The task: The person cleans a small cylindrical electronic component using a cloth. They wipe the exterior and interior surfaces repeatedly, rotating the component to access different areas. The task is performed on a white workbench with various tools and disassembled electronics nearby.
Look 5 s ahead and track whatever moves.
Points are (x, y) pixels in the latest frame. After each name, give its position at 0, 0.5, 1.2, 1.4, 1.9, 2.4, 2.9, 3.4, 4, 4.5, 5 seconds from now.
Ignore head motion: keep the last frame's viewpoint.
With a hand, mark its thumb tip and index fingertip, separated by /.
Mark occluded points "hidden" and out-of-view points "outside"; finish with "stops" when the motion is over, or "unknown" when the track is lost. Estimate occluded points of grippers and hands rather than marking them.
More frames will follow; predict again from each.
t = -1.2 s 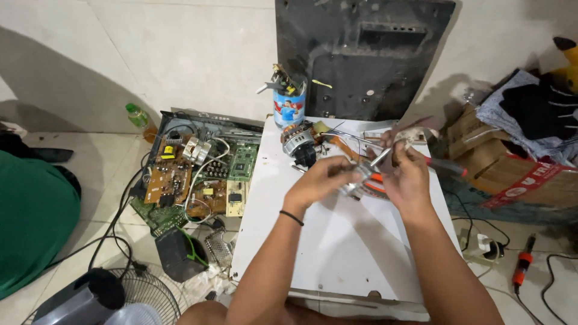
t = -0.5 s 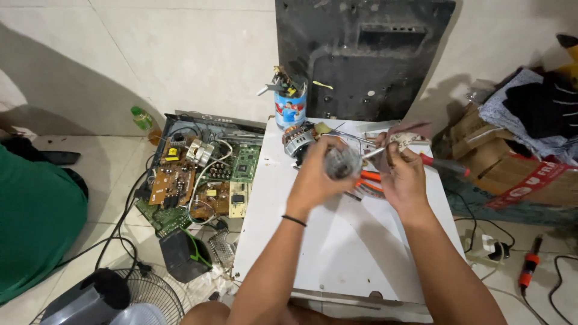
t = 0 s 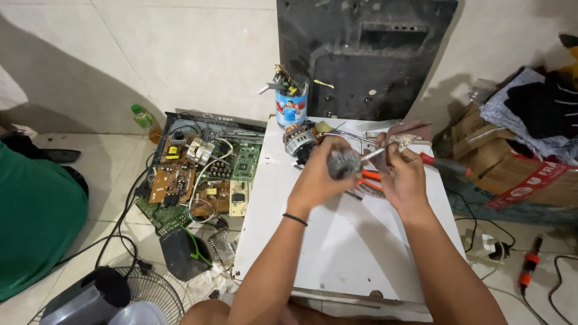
round metal motor housing with rod: (343, 163) (343, 164) (332, 161) (332, 161) (334, 162) (343, 164) stops
worn brown patterned sanding cloth: (403, 142) (399, 141) (400, 134) (372, 151) (359, 190) stops
left hand: (360, 183)/(350, 145) (359, 185)/(351, 146) (351, 166)/(339, 141) (352, 164)/(339, 140) (355, 164)/(340, 139) (357, 176)/(357, 142) (362, 173)/(351, 143) (360, 172)/(346, 140) (359, 169)/(344, 141) (360, 172)/(348, 140) (353, 172)/(349, 134)
right hand: (392, 144)/(384, 143) (389, 144)/(381, 145) (384, 140)/(382, 138) (362, 163)/(368, 150) (366, 153)/(375, 151) (370, 150)/(372, 144) (372, 150)/(370, 143) (375, 146)/(378, 142) (376, 147)/(375, 137) (370, 149)/(370, 143) (383, 142)/(380, 138)

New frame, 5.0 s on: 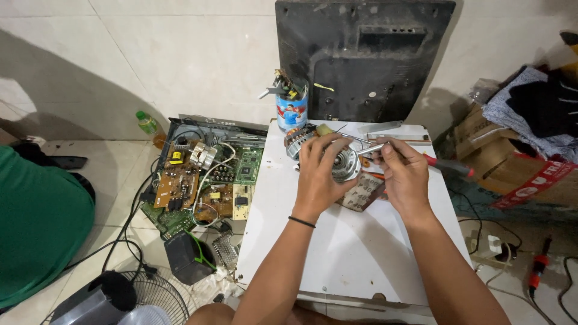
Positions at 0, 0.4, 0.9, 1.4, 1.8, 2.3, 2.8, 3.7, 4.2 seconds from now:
round metal motor housing with rod: (344, 164) (342, 158) (336, 156) (335, 158) (334, 154) (333, 155) (326, 152) (329, 154) (317, 145)
worn brown patterned sanding cloth: (361, 191) (361, 191) (361, 191) (361, 191) (361, 191) (361, 191) (361, 191) (361, 191) (345, 187)
left hand: (356, 174)/(351, 136) (365, 179)/(342, 128) (346, 154)/(339, 141) (337, 153)/(339, 151) (336, 152)/(332, 151) (333, 151)/(329, 155) (325, 146)/(323, 151) (327, 149)/(324, 149) (314, 142)/(304, 143)
right hand: (386, 144)/(382, 140) (389, 145)/(384, 137) (378, 148)/(377, 137) (355, 160)/(361, 150) (354, 161)/(361, 149) (355, 160)/(361, 149) (372, 152)/(374, 141) (350, 165)/(355, 157) (334, 198)/(339, 169)

